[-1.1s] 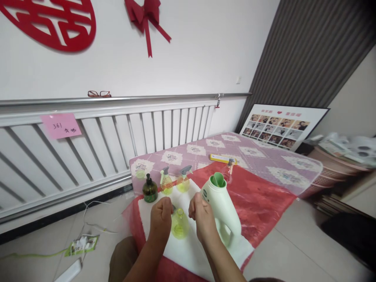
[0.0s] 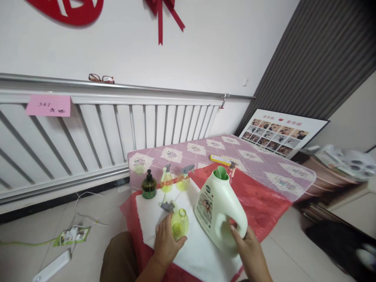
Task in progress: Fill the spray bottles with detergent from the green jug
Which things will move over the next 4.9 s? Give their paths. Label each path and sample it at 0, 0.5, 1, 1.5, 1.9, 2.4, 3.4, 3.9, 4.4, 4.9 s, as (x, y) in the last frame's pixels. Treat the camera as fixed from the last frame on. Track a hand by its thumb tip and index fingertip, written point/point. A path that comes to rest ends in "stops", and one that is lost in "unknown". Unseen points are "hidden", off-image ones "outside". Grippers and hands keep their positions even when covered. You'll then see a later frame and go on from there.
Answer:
pale green detergent jug: (219, 210) (241, 222) (241, 228) (241, 234) (244, 233) (244, 234) (246, 233) (245, 231) (244, 229) (244, 228)
right hand: (230, 224)/(231, 222) (254, 213)/(250, 208) unknown

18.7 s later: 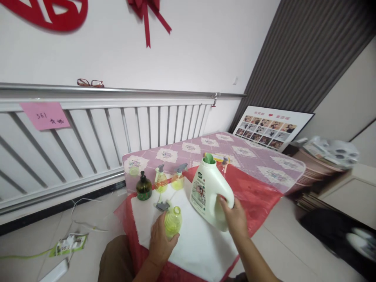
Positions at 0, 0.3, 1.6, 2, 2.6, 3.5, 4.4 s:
grey trigger spray head: (163, 206) (163, 206) (165, 200) (184, 178) (200, 182) (183, 202) (186, 208)
right hand: (220, 197)/(223, 197) (215, 207)/(218, 208) (168, 199)/(167, 198) (182, 184)/(181, 175) (193, 193)/(191, 188) (179, 212)/(175, 206) (173, 215)/(180, 212)

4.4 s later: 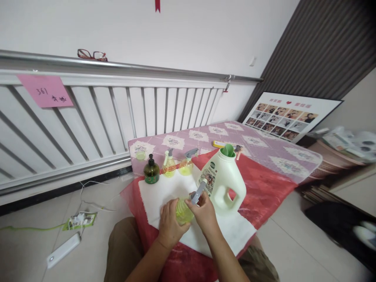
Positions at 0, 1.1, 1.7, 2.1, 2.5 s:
grey trigger spray head: (199, 193) (195, 195) (192, 193) (197, 195) (188, 188)
right hand: (185, 198)/(192, 196) (189, 202)/(190, 196) (197, 211)/(204, 198) (209, 192)/(206, 185) (190, 194)/(186, 188)

